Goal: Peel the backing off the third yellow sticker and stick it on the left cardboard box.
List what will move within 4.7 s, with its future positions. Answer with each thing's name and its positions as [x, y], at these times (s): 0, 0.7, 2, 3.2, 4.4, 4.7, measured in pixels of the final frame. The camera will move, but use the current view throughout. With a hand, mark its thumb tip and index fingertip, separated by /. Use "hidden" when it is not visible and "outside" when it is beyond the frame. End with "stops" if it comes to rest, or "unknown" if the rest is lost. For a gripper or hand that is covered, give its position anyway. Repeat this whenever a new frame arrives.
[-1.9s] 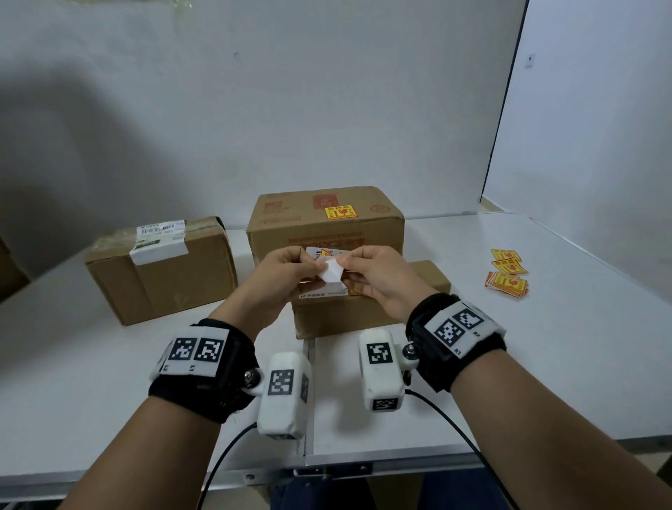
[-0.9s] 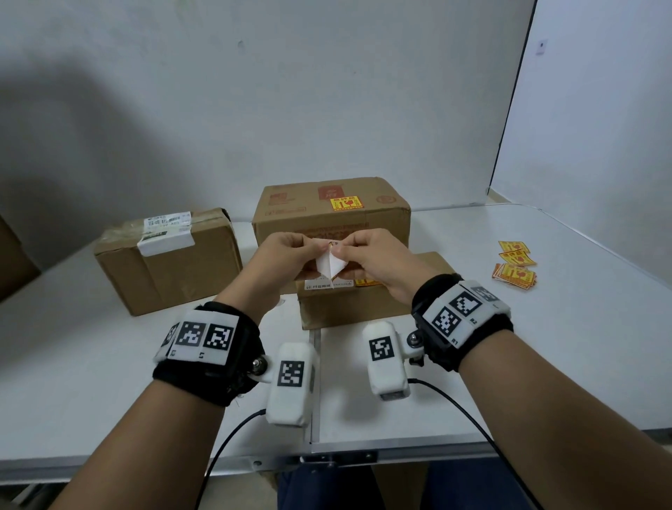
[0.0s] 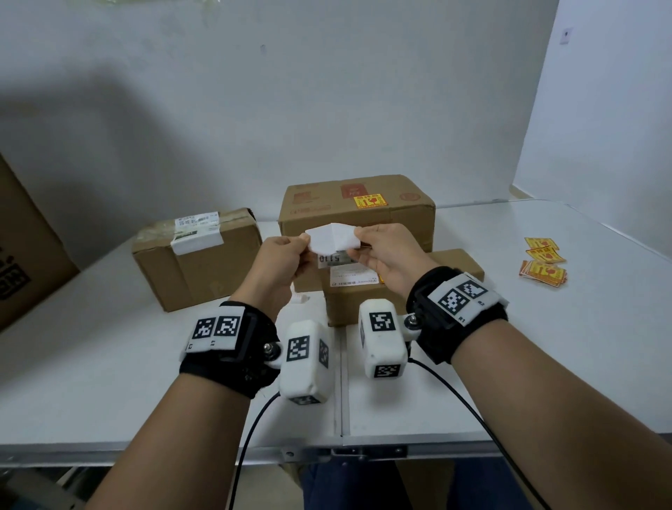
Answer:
yellow and red sticker: [338, 238] [354, 202] [311, 215] [289, 236] [298, 227] [287, 223]
white sticker backing paper: [326, 239] [243, 261] hidden [265, 311] stops
taped cardboard box with white label: [198, 259] [198, 259] [252, 255] stops
left hand: [308, 236]/[316, 247] [234, 254]/[241, 263] [270, 246]/[266, 219] [286, 234]/[286, 243] [257, 237]/[260, 219] [251, 229]/[259, 218]
right hand: [356, 234]/[352, 235] [356, 201]/[356, 195] [314, 208]/[314, 212] [290, 231]/[294, 223] [306, 217]/[289, 222] [295, 216]/[280, 218]

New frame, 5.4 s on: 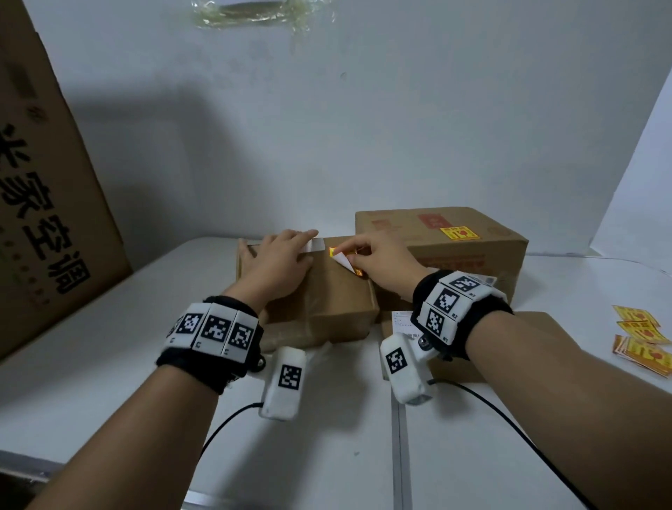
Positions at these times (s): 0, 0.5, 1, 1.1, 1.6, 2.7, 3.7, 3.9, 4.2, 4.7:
left hand: [310, 251]/[316, 229] [327, 270]/[321, 241] [325, 275]/[328, 254] [326, 274]/[328, 260] [330, 280]/[325, 277] [329, 281]/[328, 278] [329, 279]/[329, 279] [328, 280]/[328, 279] [328, 280]/[328, 276] [323, 282]/[313, 248]
right hand: [348, 250]/[332, 252] [346, 255]/[328, 255] [345, 261]/[329, 255] [344, 264]/[328, 254] [348, 251]/[349, 249] [349, 253]/[349, 251] [363, 255]/[359, 247] [367, 255]/[347, 255] [367, 279]/[341, 258] [355, 283]/[326, 251]

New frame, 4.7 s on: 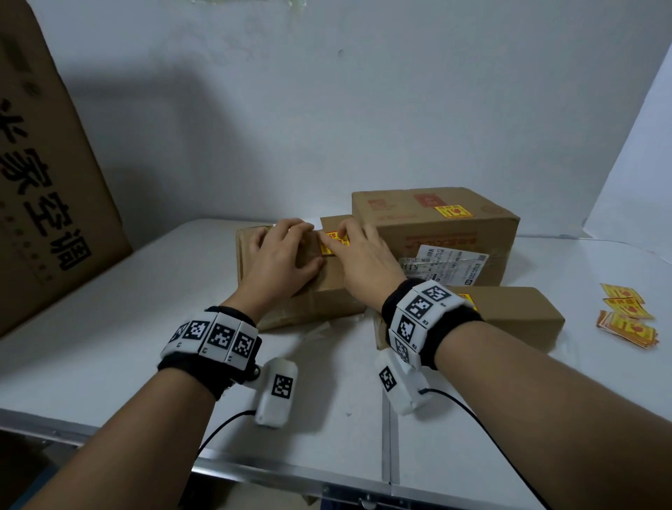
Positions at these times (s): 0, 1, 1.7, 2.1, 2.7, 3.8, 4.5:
yellow and red sticker: [333, 242] [338, 245] [331, 244] [334, 244] [321, 247] [352, 266] [352, 266]
taped cardboard box with white label: [304, 274] [305, 275] [305, 276] [306, 275] [304, 273] [304, 287] [325, 256]
left hand: [319, 258]/[309, 225] [332, 263]/[336, 249] [326, 264]/[331, 249] [326, 263]/[333, 250] [321, 264]/[328, 258] [322, 299]/[304, 210] [322, 265]/[326, 227]
right hand: [350, 258]/[322, 227] [357, 266]/[350, 257] [329, 267]/[337, 236] [333, 260]/[338, 228] [346, 259]/[315, 232] [360, 281]/[348, 207] [395, 251]/[391, 216]

